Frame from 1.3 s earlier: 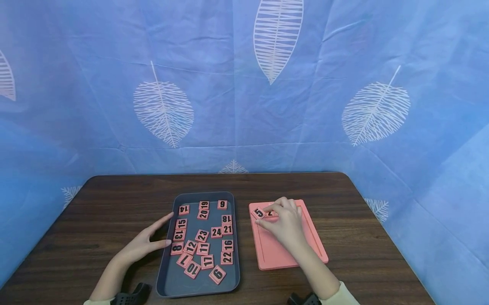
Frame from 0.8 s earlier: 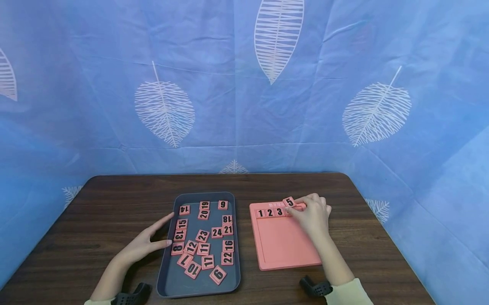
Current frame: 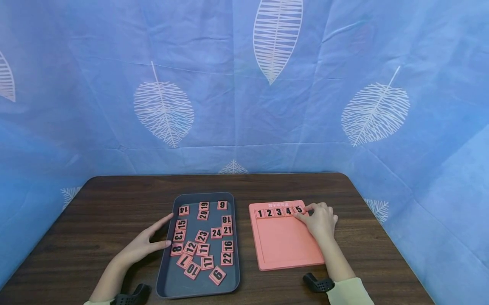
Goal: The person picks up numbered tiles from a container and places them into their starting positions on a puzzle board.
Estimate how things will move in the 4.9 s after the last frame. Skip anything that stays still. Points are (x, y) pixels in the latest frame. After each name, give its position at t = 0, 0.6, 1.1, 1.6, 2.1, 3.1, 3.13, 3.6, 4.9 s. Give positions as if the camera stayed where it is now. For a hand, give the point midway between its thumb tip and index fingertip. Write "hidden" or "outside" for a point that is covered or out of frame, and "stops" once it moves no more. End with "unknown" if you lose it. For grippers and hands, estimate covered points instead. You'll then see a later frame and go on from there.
pink number 6 tile: (218, 275) (218, 275) (218, 275) (218, 275) (218, 275) (217, 275) (217, 275) (217, 273) (259, 221)
right hand: (306, 212) (306, 212) (287, 208) (252, 231) (228, 259) (224, 276) (224, 276) (224, 274) (265, 223)

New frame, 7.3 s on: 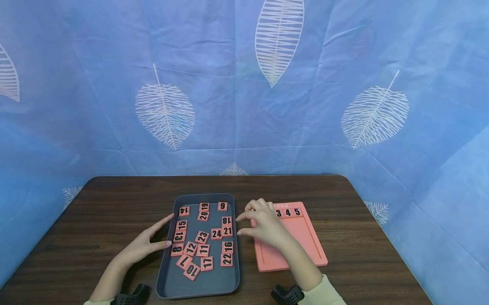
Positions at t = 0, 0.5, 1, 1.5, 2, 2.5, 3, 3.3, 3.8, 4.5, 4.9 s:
pink number 7 tile: (184, 262) (184, 262) (184, 262) (184, 262) (184, 265) (189, 262) (216, 238) (235, 230) (263, 223) (277, 225) (276, 226)
right hand: (243, 228) (214, 247) (195, 259) (192, 261) (193, 264) (199, 262) (224, 242) (245, 235) (271, 229) (284, 230) (283, 231)

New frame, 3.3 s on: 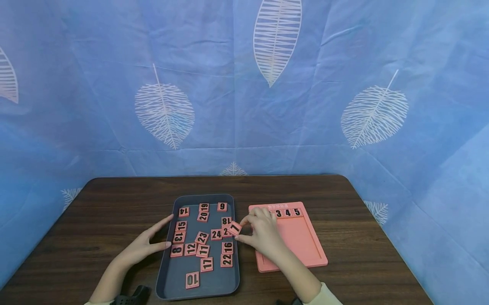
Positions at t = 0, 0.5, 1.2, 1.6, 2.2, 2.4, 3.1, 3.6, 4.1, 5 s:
pink number 7 tile: (234, 229) (262, 222) (276, 224) stops
right hand: (243, 233) (270, 228) (283, 229) (282, 231) (282, 228) (279, 224) (224, 243) (194, 263) (185, 258) (184, 256)

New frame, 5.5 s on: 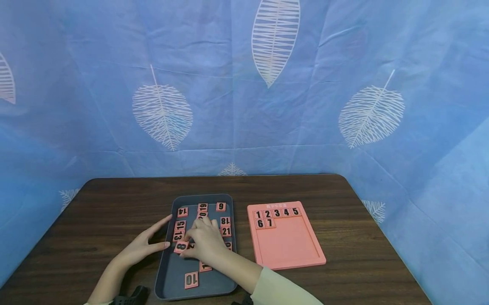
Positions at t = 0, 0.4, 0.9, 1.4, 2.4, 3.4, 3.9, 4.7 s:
pink number 8 tile: (181, 247) (193, 239) (215, 233) (245, 225) (281, 220) stops
right hand: (187, 251) (199, 243) (220, 237) (250, 229) (286, 223) (279, 219) (250, 208) (226, 205)

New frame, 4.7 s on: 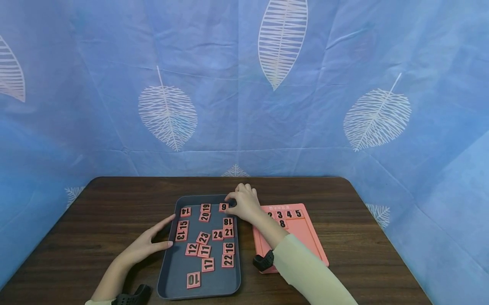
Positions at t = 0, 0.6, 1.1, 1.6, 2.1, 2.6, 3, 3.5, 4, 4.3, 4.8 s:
pink number 9 tile: (224, 207) (224, 207) (223, 208) (222, 207) (228, 206) (244, 216) (265, 219) (286, 222) (291, 222) stops
right hand: (229, 206) (229, 208) (229, 210) (228, 208) (234, 208) (251, 217) (272, 221) (292, 223) (298, 223) stops

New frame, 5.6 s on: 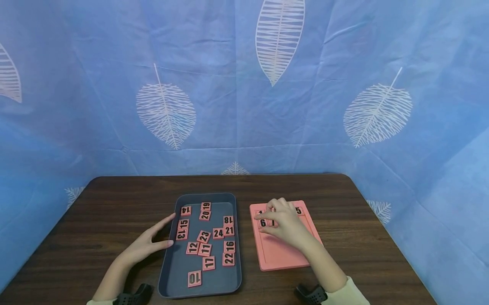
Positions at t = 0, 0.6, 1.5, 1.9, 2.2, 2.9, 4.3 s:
pink number 10 tile: (194, 279) (194, 279) (194, 279) (193, 278) (194, 280) (203, 264) (277, 221)
right hand: (263, 226) (217, 254) (199, 273) (197, 277) (199, 279) (211, 265) (284, 228)

